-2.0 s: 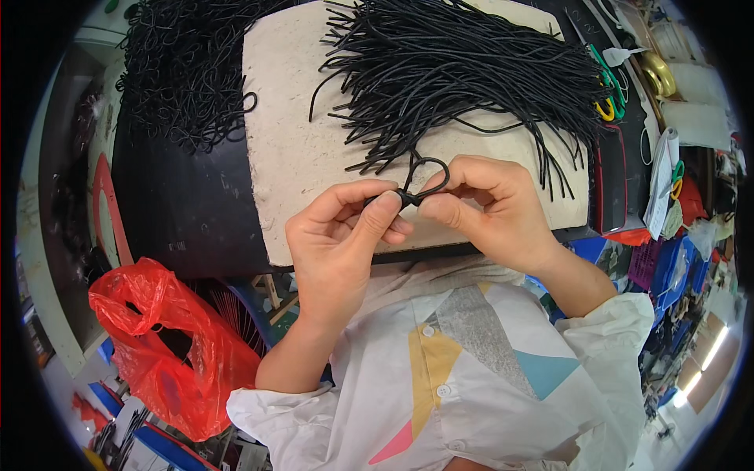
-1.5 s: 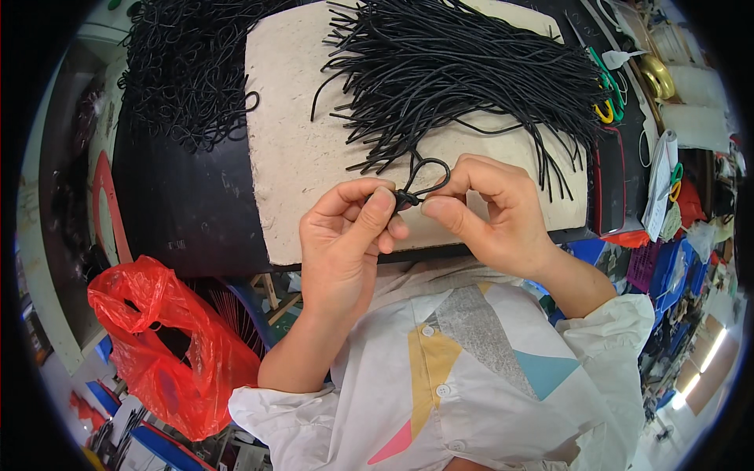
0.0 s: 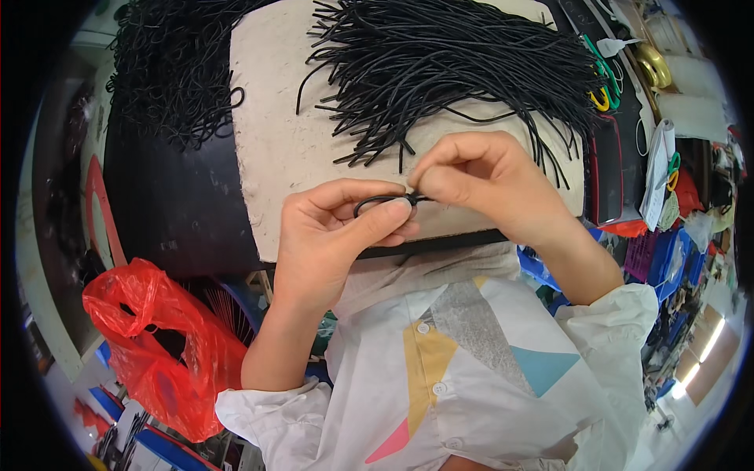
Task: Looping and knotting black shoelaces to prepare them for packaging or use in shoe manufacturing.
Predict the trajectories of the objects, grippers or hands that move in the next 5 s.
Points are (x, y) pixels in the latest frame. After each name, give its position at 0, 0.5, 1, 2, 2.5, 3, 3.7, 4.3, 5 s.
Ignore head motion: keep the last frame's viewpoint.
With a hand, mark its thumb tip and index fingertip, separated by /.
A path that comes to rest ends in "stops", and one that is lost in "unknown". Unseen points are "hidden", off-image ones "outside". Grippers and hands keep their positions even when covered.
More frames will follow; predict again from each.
black shoelace: (411, 198) (421, 232) hidden hidden hidden hidden hidden hidden hidden
black shoelace: hidden hidden hidden (368, 140) (352, 142) (386, 176) (388, 174) (399, 175) (415, 190)
left hand: (395, 208)/(399, 190) (409, 230)/(412, 234) (270, 114)/(260, 88) (361, 150)/(361, 111) (304, 159)/(293, 134) (382, 185)/(382, 170) (353, 172)/(354, 152) (381, 174)/(388, 166) (398, 196)/(395, 177)
right hand: (425, 180)/(420, 185) (412, 209)/(419, 223) (444, 86)/(441, 82) (397, 150)/(392, 139) (424, 176)/(418, 143) (406, 151)/(411, 112) (419, 196)/(412, 186) (421, 211)/(419, 199) (419, 174)/(409, 169)

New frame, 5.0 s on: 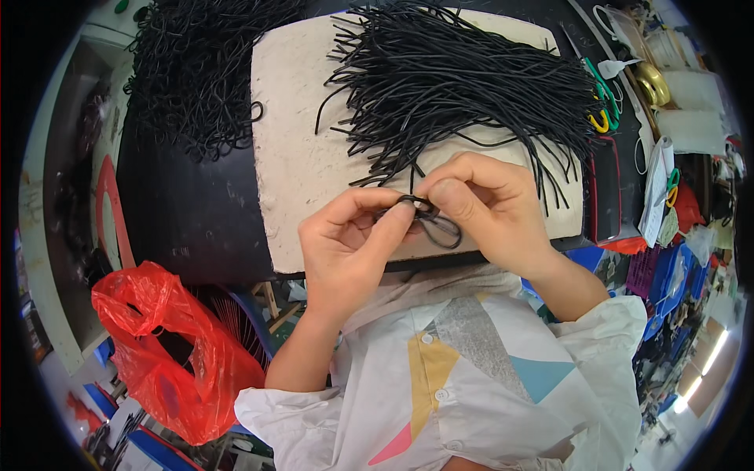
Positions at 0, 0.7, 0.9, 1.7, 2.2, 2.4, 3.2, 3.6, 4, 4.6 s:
black shoelace: (424, 211) (422, 211) (410, 199) (415, 225) (417, 223) (415, 223) (402, 205) (402, 205) (410, 208) (418, 215)
left hand: (408, 215)/(406, 198) (406, 218)/(387, 211) (392, 214)/(390, 203) (389, 216)/(401, 212) (398, 224)/(401, 207) (399, 219)/(401, 200) (385, 205)/(388, 191) (373, 195)/(381, 189) (394, 209)/(396, 195) (398, 214)/(403, 200)
right hand: (428, 196)/(419, 191) (435, 211)/(430, 205) (439, 204)/(434, 198) (442, 205)/(427, 184) (436, 219)/(421, 181) (437, 220)/(422, 186) (423, 222)/(421, 209) (427, 218)/(427, 215) (430, 203)/(427, 207) (432, 202)/(426, 200)

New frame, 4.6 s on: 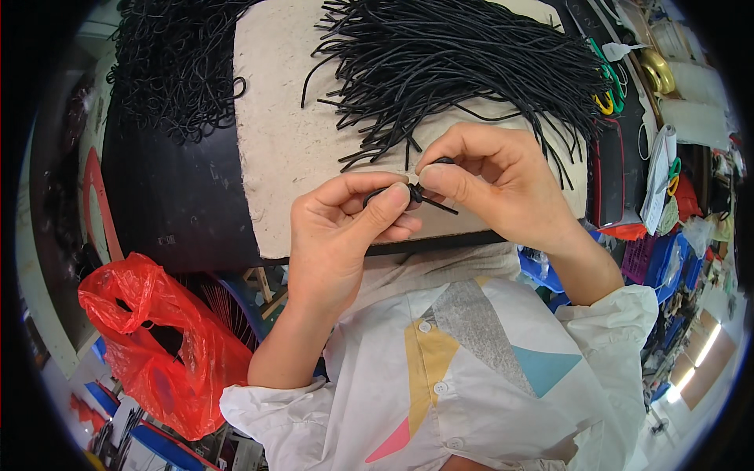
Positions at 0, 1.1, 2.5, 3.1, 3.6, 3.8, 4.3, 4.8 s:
black shoelace: (416, 192) (394, 188) (414, 207) (407, 195) (413, 207) hidden hidden hidden
left hand: (394, 191)/(400, 177) (373, 178)/(381, 174) (403, 223)/(406, 178) (372, 200)/(378, 178) (384, 200)/(384, 178) (220, 112)/(203, 93) (341, 88)/(340, 65) (340, 110)/(339, 86)
right hand: (432, 178)/(426, 176) (422, 201)/(428, 201) (432, 199)/(430, 194) (438, 167)/(425, 178) (440, 165)/(432, 172) (474, 84)/(476, 74) (472, 50)/(472, 45) (475, 97)/(469, 74)

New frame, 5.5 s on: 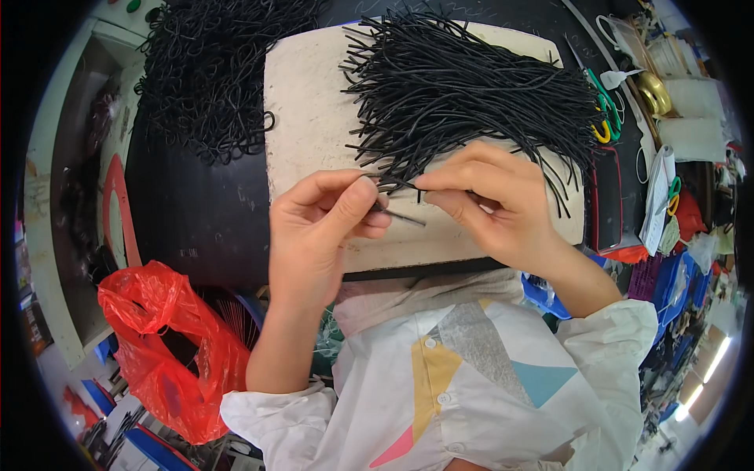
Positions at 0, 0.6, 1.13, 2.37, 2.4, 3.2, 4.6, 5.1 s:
black shoelace: (389, 188) (425, 212) (418, 206) (425, 233) (425, 233) (419, 218) (417, 229) (414, 217)
left hand: (368, 191)/(368, 177) (405, 221)/(406, 200) (399, 221)/(396, 199) (418, 235)/(425, 222) (419, 236)/(425, 221) (393, 223)/(397, 209) (403, 230)/(403, 217) (400, 222)/(406, 210)
right hand: (438, 194)/(428, 180) (441, 206)/(432, 206) (439, 210)/(449, 199) (432, 232)/(423, 207) (434, 229)/(425, 207) (449, 227)/(445, 219) (448, 213)/(440, 202) (432, 226)/(428, 212)

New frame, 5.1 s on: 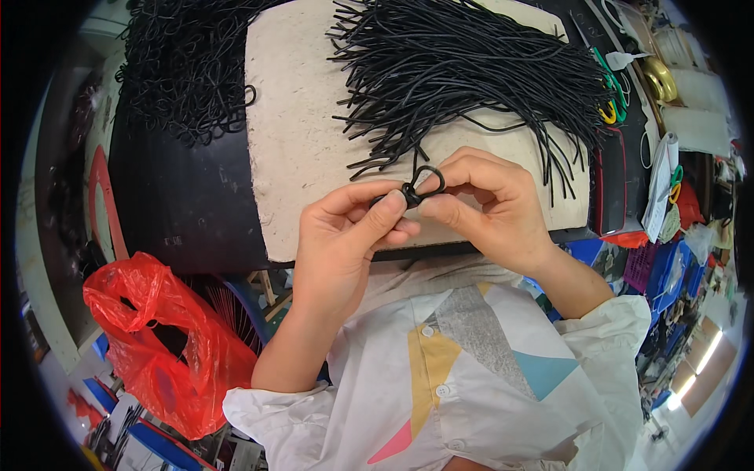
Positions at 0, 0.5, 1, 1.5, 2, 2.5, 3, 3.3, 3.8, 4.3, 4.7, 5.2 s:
black shoelace: (410, 194) (402, 203) (390, 202) (416, 197) (432, 236) (420, 221) (415, 195) (409, 210) hidden hidden hidden hidden
black shoelace: hidden hidden hidden hidden hidden hidden hidden hidden hidden (437, 119) (399, 154) (413, 177)
left hand: (394, 200)/(401, 187) (381, 200)/(387, 186) (351, 179)/(370, 186) (376, 175)/(394, 174) (428, 239)/(427, 238) (415, 230)/(412, 191) (380, 208)/(383, 186) (387, 201)/(390, 179) (248, 89)/(239, 74) (352, 124)/(362, 88) (365, 149)/(363, 135) (379, 179)/(387, 153)
right hand: (430, 205)/(425, 188) (434, 213)/(435, 206) (435, 216)/(439, 213) (448, 194)/(441, 174) (436, 216)/(436, 220) (438, 222)/(435, 212) (450, 171)/(431, 182) (438, 181)/(427, 193) (481, 55)/(483, 51) (523, 131)/(527, 133) (434, 171)/(420, 149) (444, 184)/(438, 183)

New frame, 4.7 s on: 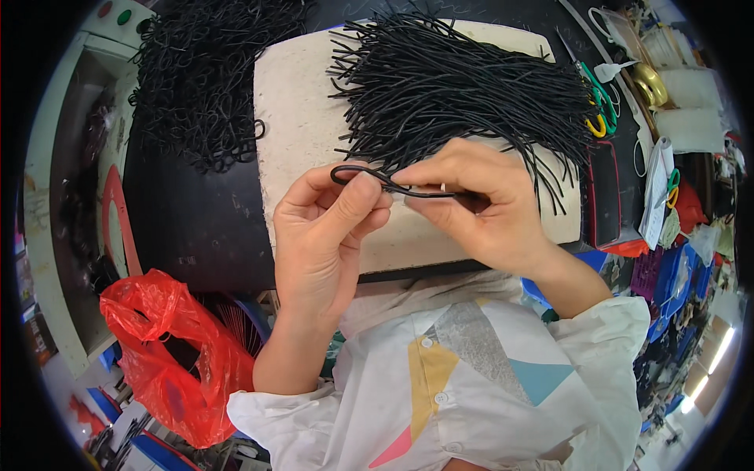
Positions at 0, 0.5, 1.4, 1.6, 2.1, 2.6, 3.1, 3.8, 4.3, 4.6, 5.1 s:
black shoelace: (391, 186) (405, 205) (406, 215) (425, 244) (399, 194) (417, 225) (418, 228) (423, 230) (419, 239) (418, 236) (409, 226)
left hand: (361, 183)/(360, 170) (375, 209)/(381, 185) (406, 223)/(405, 207) (432, 251)/(431, 242) (386, 199)/(385, 189) (409, 233)/(408, 217) (410, 244)/(402, 231) (405, 240)/(407, 223) (403, 236)/(407, 215) (402, 236)/(403, 218) (392, 227)/(393, 212)
right hand: (423, 199)/(410, 181) (432, 210)/(428, 209) (429, 196)/(431, 165) (416, 177)/(401, 156) (441, 240)/(425, 224) (429, 222)/(417, 211) (440, 226)/(431, 219) (438, 216)/(430, 205) (441, 225)/(432, 210) (441, 224)/(428, 210) (429, 223)/(426, 209)

